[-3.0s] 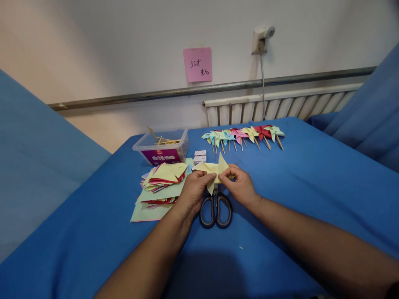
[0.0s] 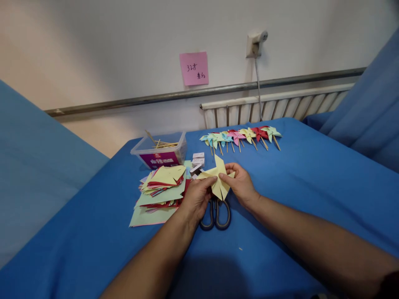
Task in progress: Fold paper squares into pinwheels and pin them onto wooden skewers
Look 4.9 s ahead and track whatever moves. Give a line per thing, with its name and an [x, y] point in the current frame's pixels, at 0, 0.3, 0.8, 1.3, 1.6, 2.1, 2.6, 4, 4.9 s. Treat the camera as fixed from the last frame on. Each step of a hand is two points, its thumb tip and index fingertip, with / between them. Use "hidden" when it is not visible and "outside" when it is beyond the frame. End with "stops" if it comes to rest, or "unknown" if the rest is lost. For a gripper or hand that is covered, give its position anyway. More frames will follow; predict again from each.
yellow paper pinwheel: [219, 177] [213, 175] [211, 172] [214, 173] [215, 174] [215, 175] [216, 174] [217, 176] [216, 179]
left hand: [219, 179]/[220, 175] [212, 174]/[212, 169] [212, 174]/[211, 169] [217, 176]/[215, 170] [218, 177]/[216, 172] [219, 177]/[217, 171] [218, 177]/[217, 172] [218, 181]/[215, 179] [218, 182]/[212, 184]
right hand: [219, 175]/[223, 169] [223, 177]/[223, 161] [219, 179]/[218, 179] [221, 179]/[223, 183] [220, 179]/[222, 183] [220, 179]/[222, 182] [220, 178]/[222, 183] [217, 176]/[222, 170] [218, 177]/[220, 172]

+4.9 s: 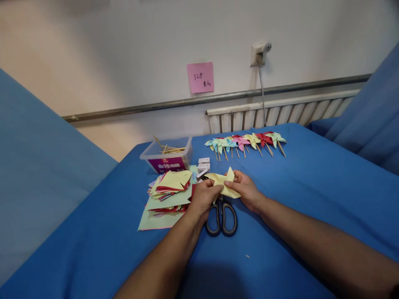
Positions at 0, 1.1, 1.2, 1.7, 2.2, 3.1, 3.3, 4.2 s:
yellow paper pinwheel: [223, 184] [223, 186] [223, 186] [223, 187] [237, 200] [235, 231] [236, 231] [229, 187]
left hand: [224, 187]/[219, 188] [223, 186]/[218, 188] [223, 187]/[218, 189] [223, 190]/[219, 191] [235, 201]/[234, 196] [229, 230]/[232, 222] [231, 230]/[235, 221] [228, 188]/[228, 184]
right hand: [225, 182]/[227, 177] [224, 180]/[226, 176] [224, 179]/[226, 176] [222, 186]/[225, 180] [236, 169]/[233, 174] [206, 183]/[204, 185] [205, 184]/[203, 186] [229, 186]/[230, 184]

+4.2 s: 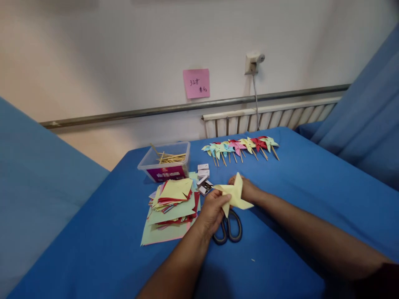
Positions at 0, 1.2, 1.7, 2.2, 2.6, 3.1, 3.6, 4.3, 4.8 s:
yellow paper pinwheel: [233, 195] [222, 186] [223, 186] [227, 186] stops
left hand: [233, 196]/[231, 192] [222, 186]/[217, 187] [222, 186]/[217, 187] [227, 188]/[222, 190] [231, 190]/[226, 191] stops
right hand: [231, 192]/[231, 190] [239, 193]/[237, 193] [240, 192]/[239, 192] [234, 187]/[233, 189] [234, 189]/[233, 191] stops

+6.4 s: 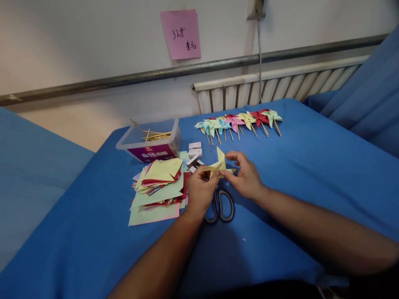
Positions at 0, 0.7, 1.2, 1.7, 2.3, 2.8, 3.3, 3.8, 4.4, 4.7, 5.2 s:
yellow paper pinwheel: [219, 166] [220, 168] [220, 168] [220, 168] [219, 167] [217, 167] [218, 167] [223, 161] [211, 162] [208, 165] [215, 171]
left hand: [220, 173]/[216, 173] [220, 173]/[217, 171] [219, 173]/[215, 171] [219, 174]/[216, 170] [221, 173]/[216, 172] [218, 171]/[213, 172] [220, 171]/[214, 173] [217, 171]/[212, 166] [219, 172]/[214, 165] [212, 168]/[212, 165] [221, 172]/[221, 169]
right hand: [221, 172]/[225, 159] [219, 173]/[219, 170] [219, 172]/[219, 171] [220, 173]/[219, 171] [218, 170]/[217, 167] [220, 171]/[216, 167] [218, 172]/[215, 167] [224, 166]/[226, 167] [218, 180]/[213, 168] [217, 182]/[210, 171] [221, 171]/[223, 171]

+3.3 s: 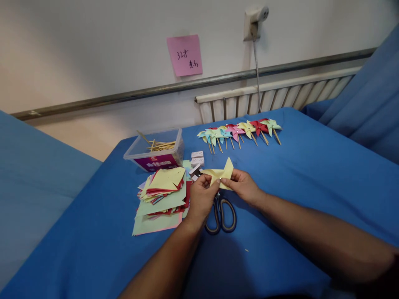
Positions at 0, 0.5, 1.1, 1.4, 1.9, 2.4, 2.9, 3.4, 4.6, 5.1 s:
yellow paper pinwheel: [220, 175] [225, 169] [214, 171] [211, 174] [218, 180] [224, 182] [223, 182] [222, 182] [224, 184] [222, 186]
left hand: [222, 180]/[217, 181] [220, 180]/[215, 175] [221, 181]/[217, 173] [215, 176]/[215, 174] [223, 181]/[223, 177] [225, 183]/[226, 183] stops
right hand: [221, 180]/[218, 175] [227, 174]/[228, 175] [221, 189]/[216, 176] [220, 191]/[213, 179] [224, 179]/[225, 180] [234, 164]/[231, 173] [232, 164]/[229, 173] [231, 165]/[230, 174] [206, 144]/[205, 141] [166, 157]/[166, 155]

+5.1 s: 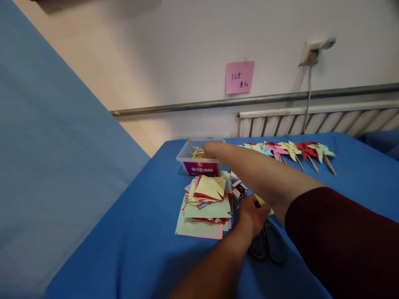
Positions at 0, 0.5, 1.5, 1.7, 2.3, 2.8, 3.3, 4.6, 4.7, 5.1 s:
yellow paper pinwheel: [266, 201] [263, 202] [256, 186] [257, 186] [262, 186] stops
right hand: [208, 159]/[207, 157] [202, 154]/[204, 152] [269, 196]/[267, 199] [268, 197]/[268, 201] stops

